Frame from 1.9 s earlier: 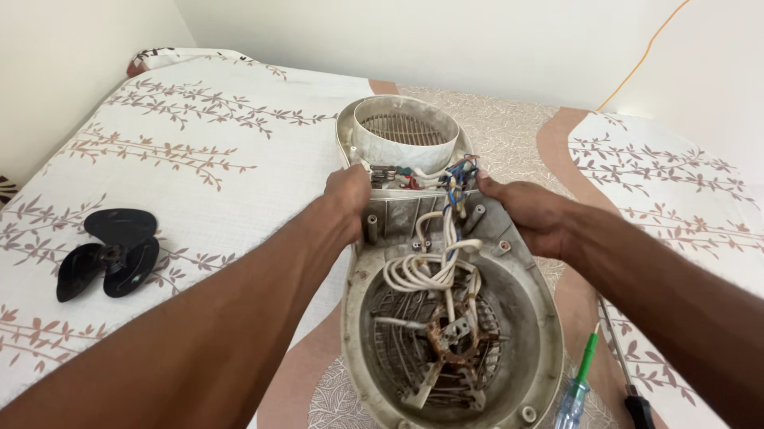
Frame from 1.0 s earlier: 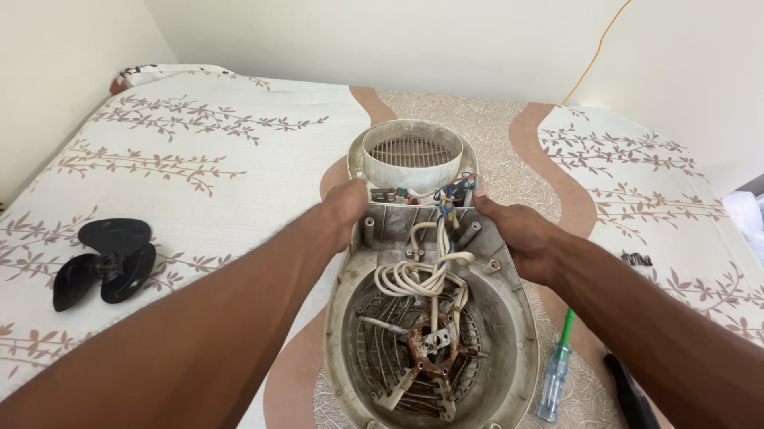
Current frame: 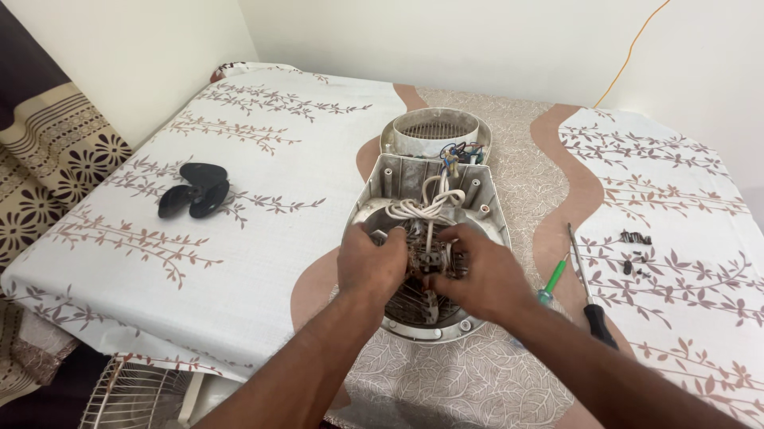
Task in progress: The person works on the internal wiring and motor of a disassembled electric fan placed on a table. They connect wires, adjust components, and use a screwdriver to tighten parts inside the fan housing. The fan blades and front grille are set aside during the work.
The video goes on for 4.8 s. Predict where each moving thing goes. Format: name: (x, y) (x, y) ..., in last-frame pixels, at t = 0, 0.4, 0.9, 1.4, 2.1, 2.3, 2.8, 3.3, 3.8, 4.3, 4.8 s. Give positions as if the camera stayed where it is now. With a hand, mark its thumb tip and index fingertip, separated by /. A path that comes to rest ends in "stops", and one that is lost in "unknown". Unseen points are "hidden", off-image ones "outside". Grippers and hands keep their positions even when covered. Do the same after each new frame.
left hand: (398, 232)/(374, 231) (374, 230)/(392, 242) (413, 314)/(416, 277) (417, 301)/(412, 287) (443, 275)/(444, 271) (442, 274)/(444, 274) (442, 273)/(445, 272) (400, 217)/(444, 244) (408, 196)/(449, 238) (438, 253)/(439, 264) (425, 260)/(431, 266)
right hand: (434, 282)/(446, 238) (432, 284)/(450, 248) (463, 281)/(456, 249) (455, 277)/(454, 246) (449, 278)/(459, 240) (449, 278)/(458, 241) (444, 285)/(453, 244) (439, 296)/(443, 249) (436, 300)/(440, 253) (434, 299)/(442, 251) (450, 283)/(436, 255)

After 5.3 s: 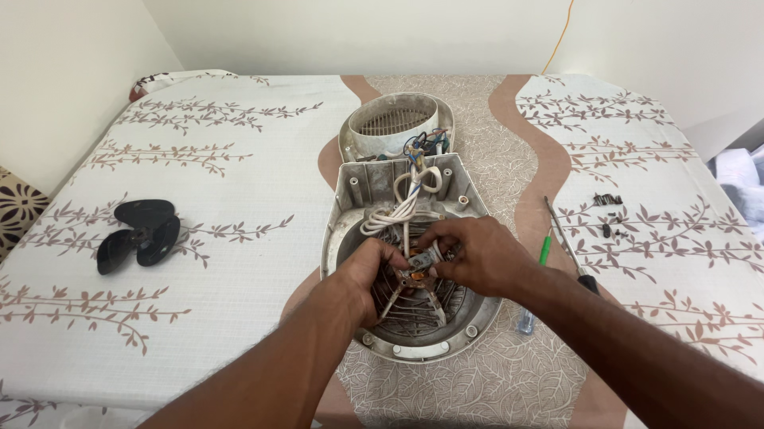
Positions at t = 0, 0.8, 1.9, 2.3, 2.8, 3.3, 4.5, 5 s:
left hand: (404, 261)/(414, 267) (399, 258)/(411, 265) (400, 249)/(407, 255) (393, 260)/(396, 265) (394, 258)/(396, 262) (396, 257)/(396, 261) (396, 262)/(396, 267) (396, 263)/(396, 268)
right hand: (436, 275)/(425, 247) (431, 275)/(424, 251) (421, 274)/(416, 252) (421, 274)/(416, 253) (422, 273)/(414, 250) (428, 267)/(420, 248) stops

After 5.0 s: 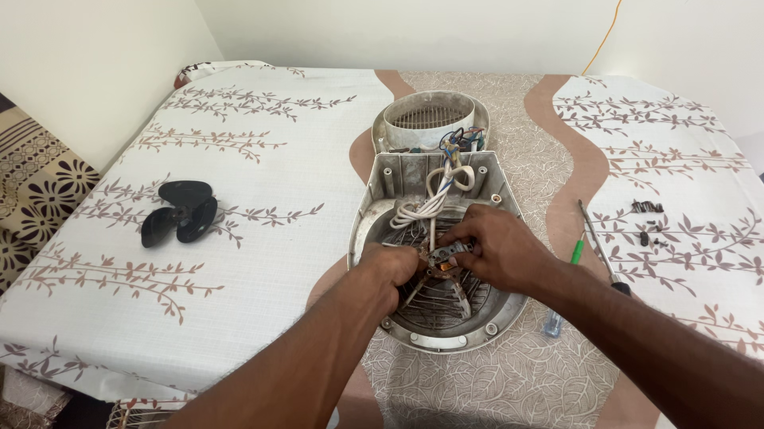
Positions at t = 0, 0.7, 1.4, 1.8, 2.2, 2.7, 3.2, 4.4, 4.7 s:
rusty motor and wire coil assembly: (441, 263) (440, 265) (439, 266) (439, 267) (440, 266) (442, 265) (442, 265) (458, 268) (458, 268)
left hand: (423, 259)/(422, 265) (425, 261)/(421, 264) (424, 260)/(417, 263) (424, 259)/(415, 261) (423, 258)/(414, 259) (424, 258)/(413, 257) (420, 258)/(398, 256) (451, 217)/(444, 216) (479, 218)/(470, 219)
right hand: (455, 265)/(444, 243) (451, 269)/(442, 249) (449, 269)/(443, 249) (448, 267)/(444, 247) (452, 264)/(443, 246) (457, 264)/(445, 246) (458, 262)/(446, 246) (477, 225)/(473, 218) (503, 226)/(501, 223)

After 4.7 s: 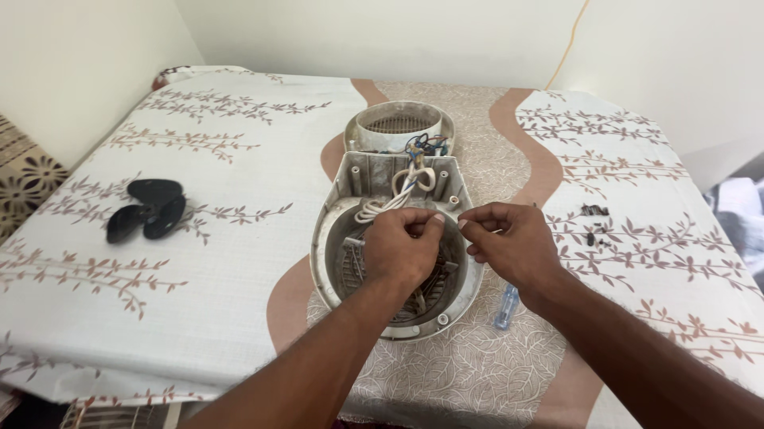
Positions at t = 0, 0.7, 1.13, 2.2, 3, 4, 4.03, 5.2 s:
rusty motor and wire coil assembly: (424, 284) (424, 284) (424, 284) (424, 284) (424, 284) (408, 255) (408, 255) (401, 257)
left hand: (439, 218)/(433, 220) (512, 216)/(506, 216) (558, 228)/(551, 231) (587, 249)/(582, 248) (527, 216)/(525, 225) (383, 251)/(339, 236) (384, 251)/(339, 235) (385, 260)/(351, 245)
right hand: (462, 226)/(462, 224) (525, 228)/(524, 230) (582, 236)/(578, 241) (585, 247)/(583, 245) (544, 223)/(538, 219) (438, 217)/(440, 220) (438, 218)/(440, 221) (431, 219)/(432, 228)

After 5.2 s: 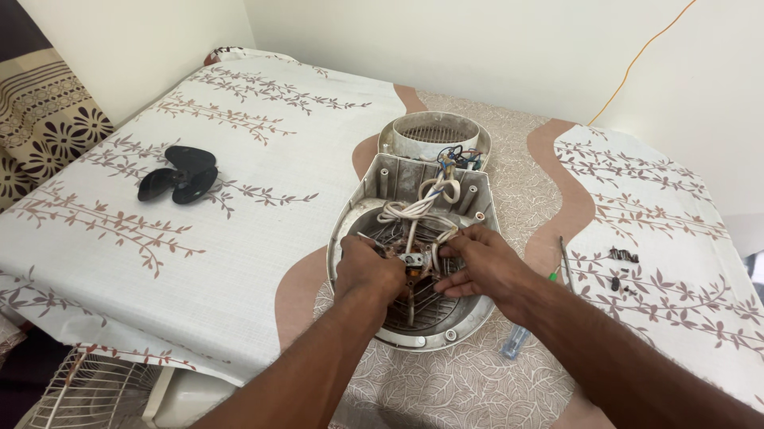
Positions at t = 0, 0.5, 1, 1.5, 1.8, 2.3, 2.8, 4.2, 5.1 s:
left hand: (397, 267)/(367, 247) (391, 266)/(387, 263) (393, 249)/(396, 265) (387, 257)/(392, 257) (390, 252)/(394, 263) (395, 252)/(402, 263) (395, 253)/(400, 258) (392, 257)/(386, 263) (392, 263)/(385, 268)
right hand: (451, 235)/(450, 244) (456, 231)/(453, 238) (457, 234)/(453, 239) (446, 237)/(445, 245) (440, 251)/(447, 245) (420, 292)/(425, 281) (425, 298)/(427, 286) (421, 295)/(423, 276) (451, 235)/(445, 246)

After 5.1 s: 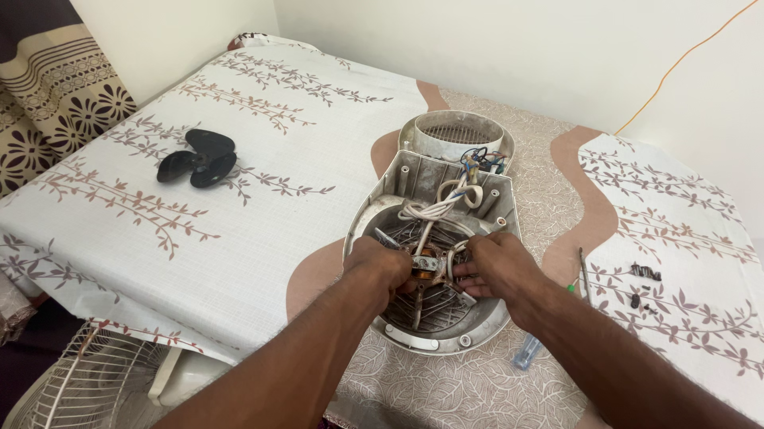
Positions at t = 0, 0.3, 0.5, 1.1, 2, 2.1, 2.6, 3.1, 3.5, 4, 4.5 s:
left hand: (409, 265)/(401, 270) (409, 267)/(403, 272) (410, 267)/(403, 271) (415, 257)/(403, 262) (415, 252)/(399, 266) (416, 252)/(399, 264) (416, 258)/(393, 266) (417, 257)/(402, 272) (419, 256)/(405, 271) stops
right hand: (472, 242)/(463, 252) (479, 241)/(472, 248) (474, 253)/(471, 261) (457, 277)/(451, 283) (460, 279)/(448, 284) (459, 280)/(446, 285) (450, 282)/(441, 287) (454, 276)/(454, 285) (450, 262)/(450, 256) (444, 263)/(443, 257) (443, 262)/(444, 257)

